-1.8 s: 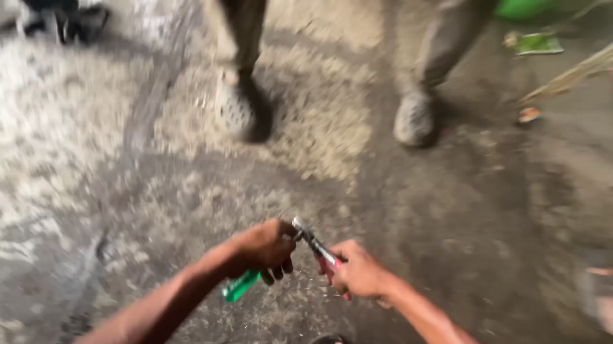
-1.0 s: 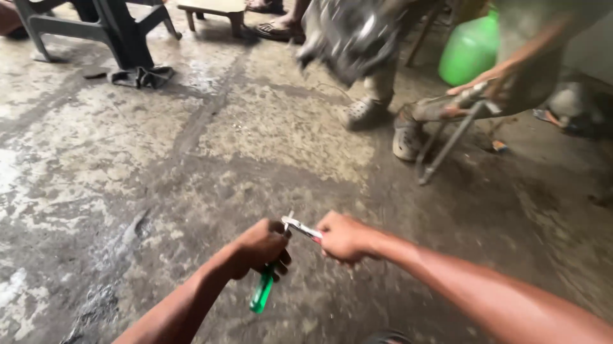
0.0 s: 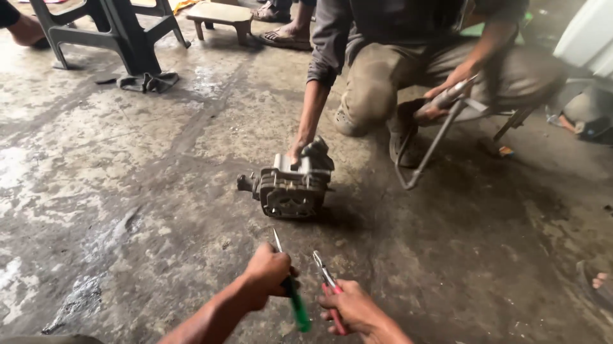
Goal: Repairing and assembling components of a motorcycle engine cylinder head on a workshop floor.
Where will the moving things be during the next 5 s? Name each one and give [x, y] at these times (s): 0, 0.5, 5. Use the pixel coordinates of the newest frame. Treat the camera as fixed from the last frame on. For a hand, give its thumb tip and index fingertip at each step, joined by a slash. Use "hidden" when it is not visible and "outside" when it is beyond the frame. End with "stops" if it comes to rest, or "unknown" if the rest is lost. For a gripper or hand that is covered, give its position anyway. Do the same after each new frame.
green-handled screwdriver: [292, 291] hidden [417, 309]
red-handled pliers: [329, 285] [344, 288] [369, 255]
metal cylinder head: [290, 188] [284, 230] [280, 251]
left hand: [286, 262]/[285, 259] [277, 233]/[289, 241] [260, 220]/[234, 206]
right hand: [320, 301]/[322, 297] [339, 290]/[349, 287] [450, 263]/[445, 191]

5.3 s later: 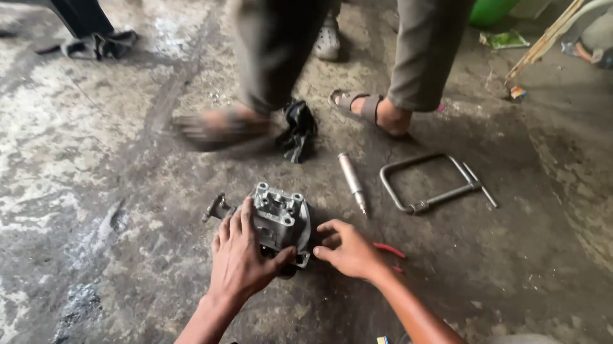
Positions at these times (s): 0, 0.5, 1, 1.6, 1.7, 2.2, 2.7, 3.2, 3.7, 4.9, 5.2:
red-handled pliers: [388, 252] [388, 258] [436, 265] [431, 254] stops
metal cylinder head: [276, 225] [269, 227] [258, 215] [205, 196] [193, 197] [176, 175] [184, 184] [172, 200] [241, 202] [252, 220] [251, 220]
flattened cardboard sheet with green print: hidden hidden [206, 130] [206, 130] [206, 130] [255, 174] [240, 210] [229, 237] [266, 261] stops
left hand: [291, 252]/[244, 195] [292, 242]/[225, 200] [244, 209]/[202, 193] [170, 191]/[188, 189] [152, 190]/[183, 185] [145, 183]/[168, 183] [144, 182]/[174, 175] [132, 186]/[177, 168] [203, 190]/[244, 174] [191, 197]/[207, 214] [201, 204]/[214, 214]
right hand: [316, 252]/[318, 232] [341, 274]/[343, 230] [381, 263]/[381, 238] [336, 267]/[333, 241] [266, 284]/[274, 251] [306, 248]/[301, 247] [348, 237]/[365, 244] [346, 284]/[368, 265] [383, 273]/[388, 272] [304, 239]/[307, 240] [301, 251]/[315, 237]

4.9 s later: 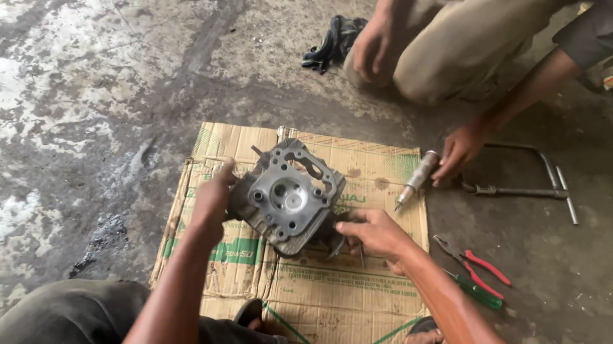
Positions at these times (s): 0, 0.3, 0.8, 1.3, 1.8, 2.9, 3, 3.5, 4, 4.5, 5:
metal cylinder head: [287, 198] [286, 198] [312, 218] [321, 221] [320, 223] [316, 224] [316, 219] [327, 236] [332, 234] [331, 236] [315, 236]
left hand: [226, 162]/[238, 181] [235, 171]/[246, 183] [268, 173]/[279, 203] [306, 179]/[298, 198] [305, 180]/[302, 200] [260, 231]/[264, 236] [264, 245]/[267, 250] [358, 280]/[365, 258] [328, 205]/[336, 212] [317, 187]/[308, 207] [298, 190]/[306, 203]
right hand: [339, 228]/[339, 228] [333, 238]/[346, 224] [360, 275]/[365, 265] [391, 241]/[379, 230] [400, 212]/[394, 205] [375, 210]/[382, 212] [386, 188]/[384, 184] [366, 178]/[360, 152] [385, 192]/[380, 182] [388, 229]/[384, 224] [363, 222]/[362, 204]

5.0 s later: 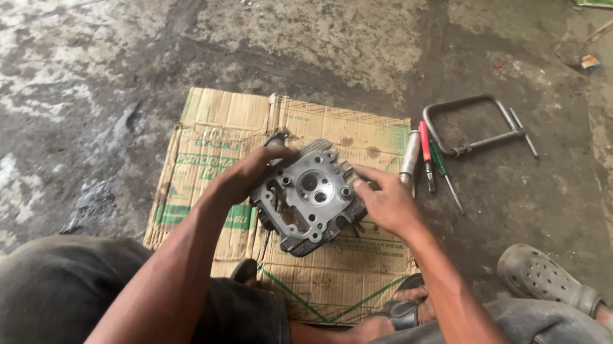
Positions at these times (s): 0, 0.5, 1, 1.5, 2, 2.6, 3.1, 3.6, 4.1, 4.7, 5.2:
left hand: [291, 151]/[298, 165] [298, 152]/[303, 168] [295, 154]/[302, 170] [295, 153]/[301, 169] [296, 151]/[302, 166] [296, 151]/[303, 162] [296, 149]/[305, 166] [299, 152]/[307, 166] [301, 151]/[303, 167] [305, 151]/[312, 162] [297, 153]/[305, 158]
right hand: [354, 183]/[353, 166] [334, 175]/[367, 144] [296, 220]/[320, 175] [295, 215]/[324, 161] [297, 226]/[329, 160] [271, 218]/[286, 190] [271, 226]/[294, 176] [277, 217]/[295, 180] [303, 200]/[331, 161] [294, 215]/[311, 168] [294, 205]/[312, 166]

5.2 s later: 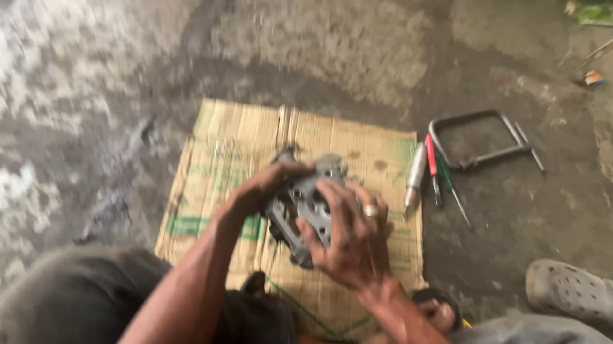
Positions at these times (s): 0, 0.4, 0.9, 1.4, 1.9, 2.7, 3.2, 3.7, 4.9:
engine valve with shiny face: hidden hidden hidden [334, 201] [340, 199] [348, 187] hidden hidden hidden
left hand: [306, 167]/[314, 171] [307, 162]/[304, 154] [309, 161]/[312, 178] [309, 162]/[314, 178] [308, 161]/[312, 174] [308, 161]/[310, 176] [306, 161]/[310, 176] [308, 161]/[311, 176] [311, 162]/[314, 182]
right hand: [303, 220]/[322, 182] [304, 216]/[334, 172] [304, 217]/[338, 175] [323, 209]/[334, 189] [345, 198]/[344, 194] [343, 189]/[344, 179] [356, 204]/[330, 195] [305, 219]/[320, 193] [318, 191]/[327, 177]

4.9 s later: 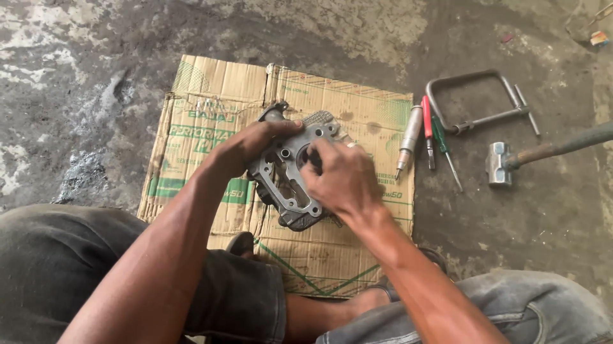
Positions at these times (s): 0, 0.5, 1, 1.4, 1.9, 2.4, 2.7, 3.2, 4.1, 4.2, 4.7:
engine valve with shiny face: hidden [351, 155] [315, 166] [314, 159] [310, 159] [310, 159] [310, 159] [310, 159] hidden hidden hidden
left hand: [299, 125]/[302, 147] [285, 121]/[291, 142] [289, 121]/[292, 140] [290, 123]/[289, 141] [289, 123]/[290, 141] [287, 123]/[291, 140] [288, 123]/[291, 141] [288, 123]/[290, 140] [290, 124]/[293, 143] [294, 123]/[294, 145] [300, 136]/[294, 146]
right hand: [307, 157]/[317, 141] [357, 157]/[353, 144] [316, 171]/[316, 157] [316, 170]/[300, 152] [314, 180]/[340, 128] [301, 191]/[329, 155] [307, 187]/[344, 143] [311, 187]/[339, 142] [380, 152]/[382, 160] [363, 155]/[370, 168] [344, 156]/[363, 162]

